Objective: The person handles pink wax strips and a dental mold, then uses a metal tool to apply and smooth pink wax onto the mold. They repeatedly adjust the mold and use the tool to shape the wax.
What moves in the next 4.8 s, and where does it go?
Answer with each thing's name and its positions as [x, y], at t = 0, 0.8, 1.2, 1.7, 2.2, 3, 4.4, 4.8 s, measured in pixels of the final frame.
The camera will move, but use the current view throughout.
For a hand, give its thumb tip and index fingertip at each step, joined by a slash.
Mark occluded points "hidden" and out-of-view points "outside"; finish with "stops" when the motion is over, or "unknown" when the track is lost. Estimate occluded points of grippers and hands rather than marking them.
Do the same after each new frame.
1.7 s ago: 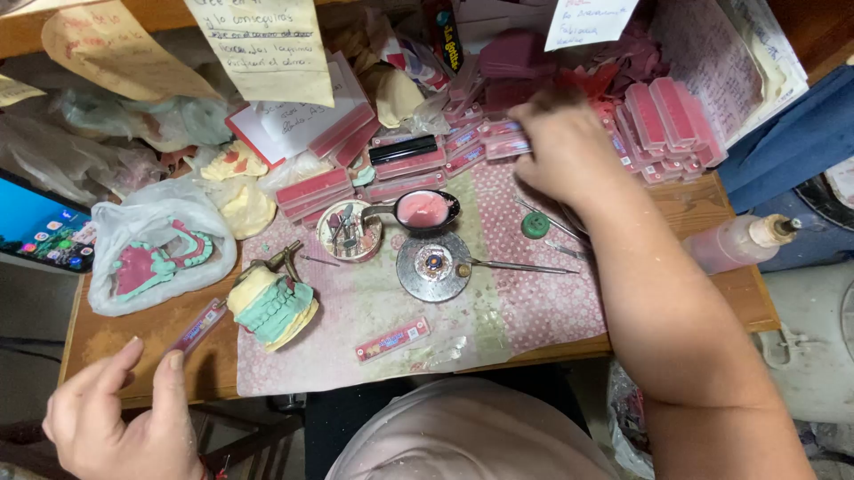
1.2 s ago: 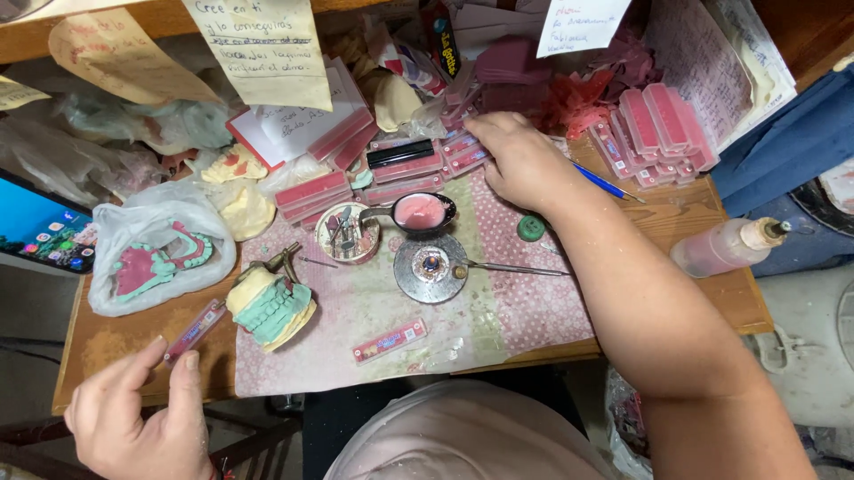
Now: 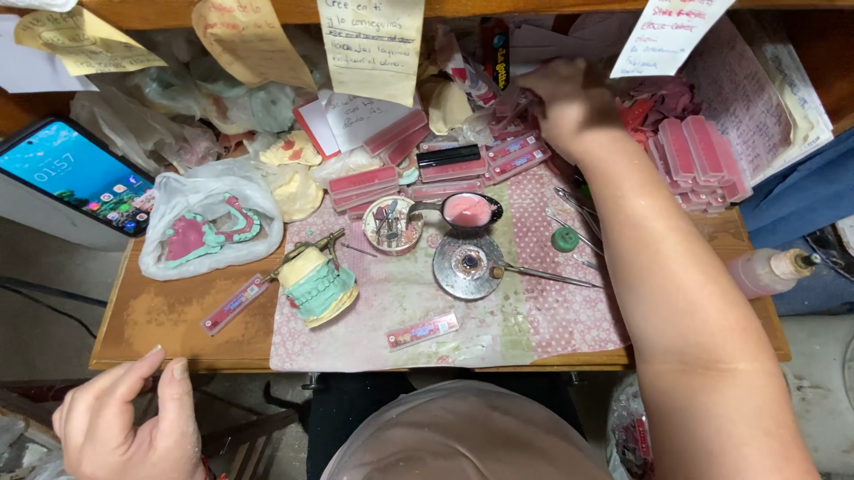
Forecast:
pink plastic case with label: hidden hidden [551, 115] [517, 170] [477, 126] [474, 116] hidden hidden
pink plastic case with label: hidden hidden [563, 115] [556, 194] [605, 116] [561, 129] [550, 103] [528, 139]
left hand: [172, 351]/[155, 353] [165, 354]/[154, 356] [233, 341]/[219, 341] [506, 194]/[513, 157] [459, 144]/[466, 103] [460, 135]/[462, 95] [505, 162]/[507, 117] [487, 197]/[487, 171]
right hand: [545, 105]/[517, 80] [507, 112]/[504, 123] [550, 135]/[543, 107] [520, 181]/[527, 152] [614, 110]/[615, 94] [579, 135]/[585, 91] [553, 126]/[544, 76] [539, 153]/[531, 135]

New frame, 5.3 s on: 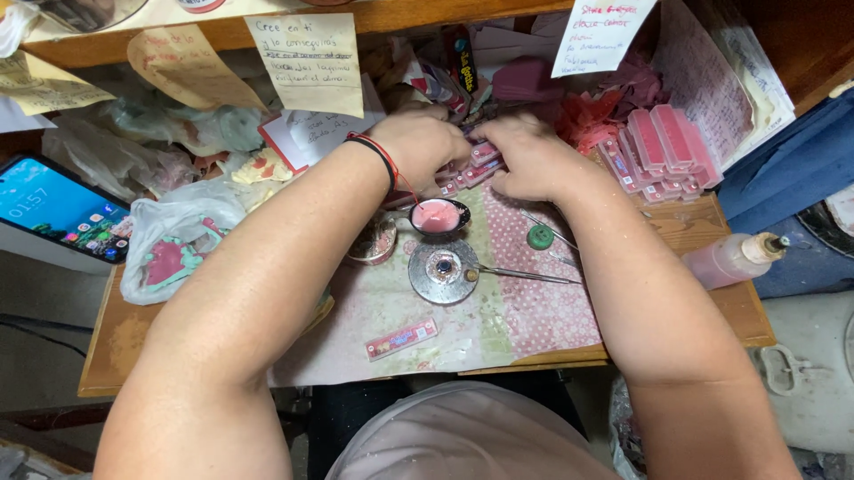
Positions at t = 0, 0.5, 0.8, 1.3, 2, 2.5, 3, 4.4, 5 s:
green and yellow dental mold on hinged articulator: [322, 311] [322, 311] [322, 311] [322, 311] [322, 311] [322, 311] [322, 311] [292, 293] [313, 305]
flat pink plastic case with label: [402, 339] [402, 339] [402, 339] [402, 339] [402, 339] [290, 402] [168, 324] hidden [151, 336]
pink plastic case with label: [483, 151] [481, 141] [474, 144] [463, 137] stops
left hand: [441, 196]/[454, 169] [434, 192]/[460, 157] [430, 177]/[454, 133] [337, 207]/[343, 194] [361, 375]/[347, 340] [279, 422]/[268, 416] [170, 344]/[152, 330] [265, 326]/[270, 269] [279, 354]/[280, 284]
right hand: [497, 178]/[479, 140] [491, 174]/[493, 142] [490, 171]/[482, 124] [491, 143]/[465, 117] [508, 112]/[486, 90] [544, 301]/[529, 305] [572, 251]/[575, 246] [523, 283]/[522, 273] [306, 360]/[316, 295]

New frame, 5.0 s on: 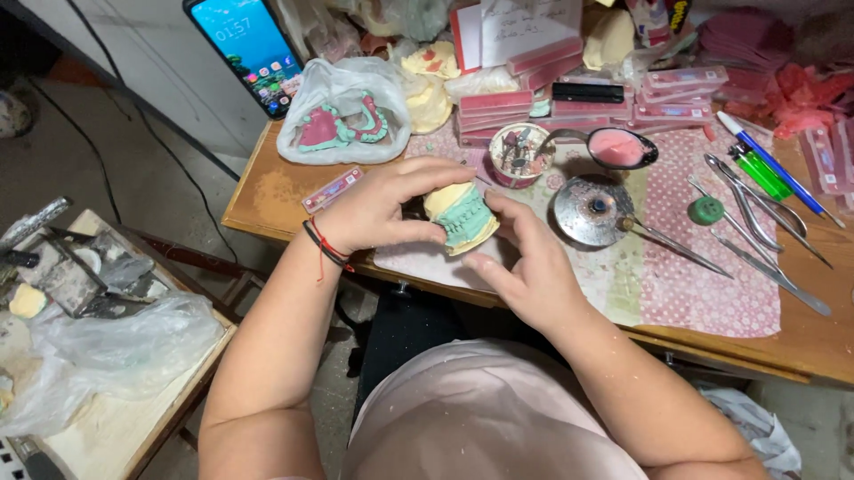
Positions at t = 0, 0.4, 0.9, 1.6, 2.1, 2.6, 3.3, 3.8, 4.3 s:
green and yellow dental mold on hinged articulator: [460, 216] [458, 209] [446, 189] [446, 192] [446, 191] [475, 230] [501, 253] [502, 260] [508, 259]
left hand: [451, 242]/[472, 176] [443, 222]/[461, 158] [417, 177]/[409, 123] [432, 172]/[418, 132] [429, 163]/[424, 130] [474, 188]/[485, 153] [508, 225]/[508, 189] [541, 224]/[524, 197] [523, 230]/[524, 183]
right hand: [466, 259]/[491, 200] [468, 250]/[490, 203] [466, 254]/[492, 208] [465, 243]/[468, 189] [450, 252]/[458, 177] [497, 246]/[529, 173] [521, 249]/[536, 192] [519, 257]/[543, 201] [534, 245]/[548, 199]

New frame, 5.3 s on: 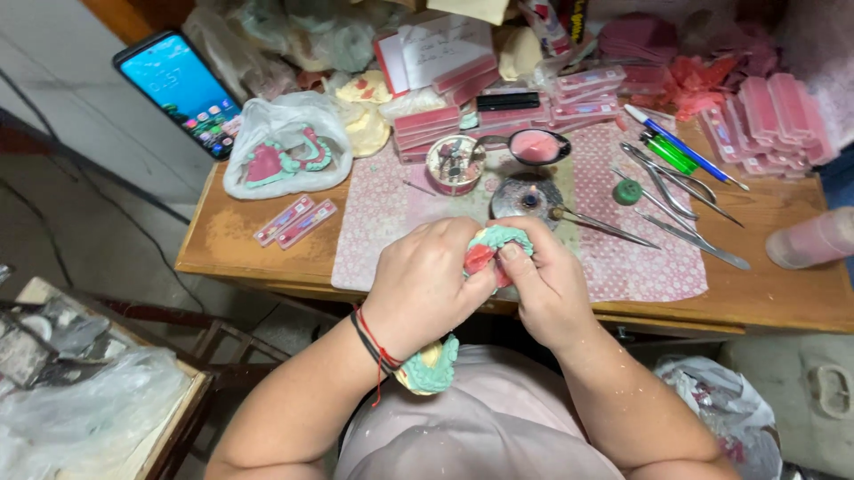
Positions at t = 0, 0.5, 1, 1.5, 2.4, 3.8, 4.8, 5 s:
green and yellow dental mold on hinged articulator: [478, 287] [477, 282] [481, 272] [486, 269] [483, 278] [481, 285] [511, 296] [510, 299]
plastic torch bottle of pink liquid: [813, 240] [813, 240] [833, 232] [584, 276] [576, 269] [808, 233] stops
left hand: [491, 263]/[475, 246] [491, 266]/[484, 234] [512, 244]/[471, 240] [516, 238]/[483, 231] [514, 258]/[479, 249] [508, 259]/[475, 253] [526, 275]/[525, 238] [520, 277]/[523, 242]
right hand: [507, 243]/[487, 223] [617, 259]/[592, 261] [799, 241]/outside [559, 304]/[601, 255] [556, 288]/[593, 245] [770, 241]/[844, 227] [550, 262]/[531, 224] [547, 262]/[525, 233]

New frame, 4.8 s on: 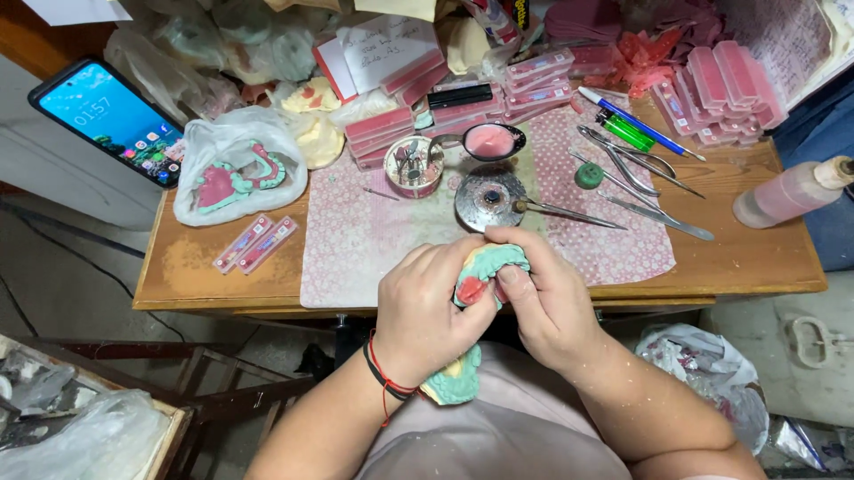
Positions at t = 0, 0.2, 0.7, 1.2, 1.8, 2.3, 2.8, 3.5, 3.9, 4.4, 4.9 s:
green and yellow dental mold on hinged articulator: [478, 304] [477, 308] [475, 313] [471, 312] [469, 317] [377, 283] [406, 259] [386, 252] [389, 256] [394, 245] [395, 244]
slim metal wax tool: [576, 215] [576, 215] [576, 215] [576, 215] [576, 215] [576, 215] [576, 215] [600, 213] [570, 239] [560, 211] [558, 207]
left hand: [491, 280]/[485, 244] [484, 284]/[483, 248] [478, 286]/[480, 251] [479, 286]/[478, 251] [487, 294]/[479, 260] [381, 267]/[368, 228] [398, 233]/[399, 237] [407, 236]/[413, 218] [398, 251]/[407, 226] [396, 253]/[391, 207] [409, 258]/[398, 209]
right hand: [513, 265]/[491, 227] [508, 266]/[484, 238] [502, 266]/[478, 242] [504, 270]/[481, 240] [496, 283]/[479, 251] [492, 245]/[523, 183] [544, 234]/[576, 183] [603, 210]/[577, 211] [549, 235]/[560, 228] [573, 205]/[549, 200] [573, 204]/[551, 197]

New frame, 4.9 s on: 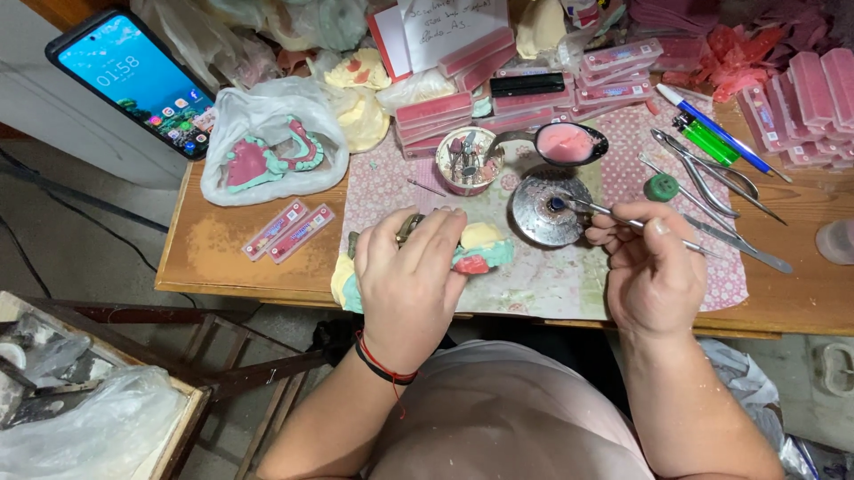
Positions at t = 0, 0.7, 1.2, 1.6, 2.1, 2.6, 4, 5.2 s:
slim metal wax tool: [632, 224] [644, 180] [643, 180] [652, 188] [642, 209] [640, 208] [582, 264] [577, 323]
left hand: [464, 268]/[460, 216] [458, 266]/[459, 217] [464, 270]/[461, 215] [462, 268]/[460, 217] [464, 269]/[462, 218] [460, 271]/[463, 218] [473, 273]/[463, 219] [470, 251]/[466, 219]
right hand: [653, 224]/[625, 212] [650, 172]/[640, 169] [647, 174]/[632, 169] [667, 183]/[650, 178] [655, 203]/[638, 200] [656, 202]/[641, 201] [584, 268]/[570, 265] [564, 329]/[554, 319]

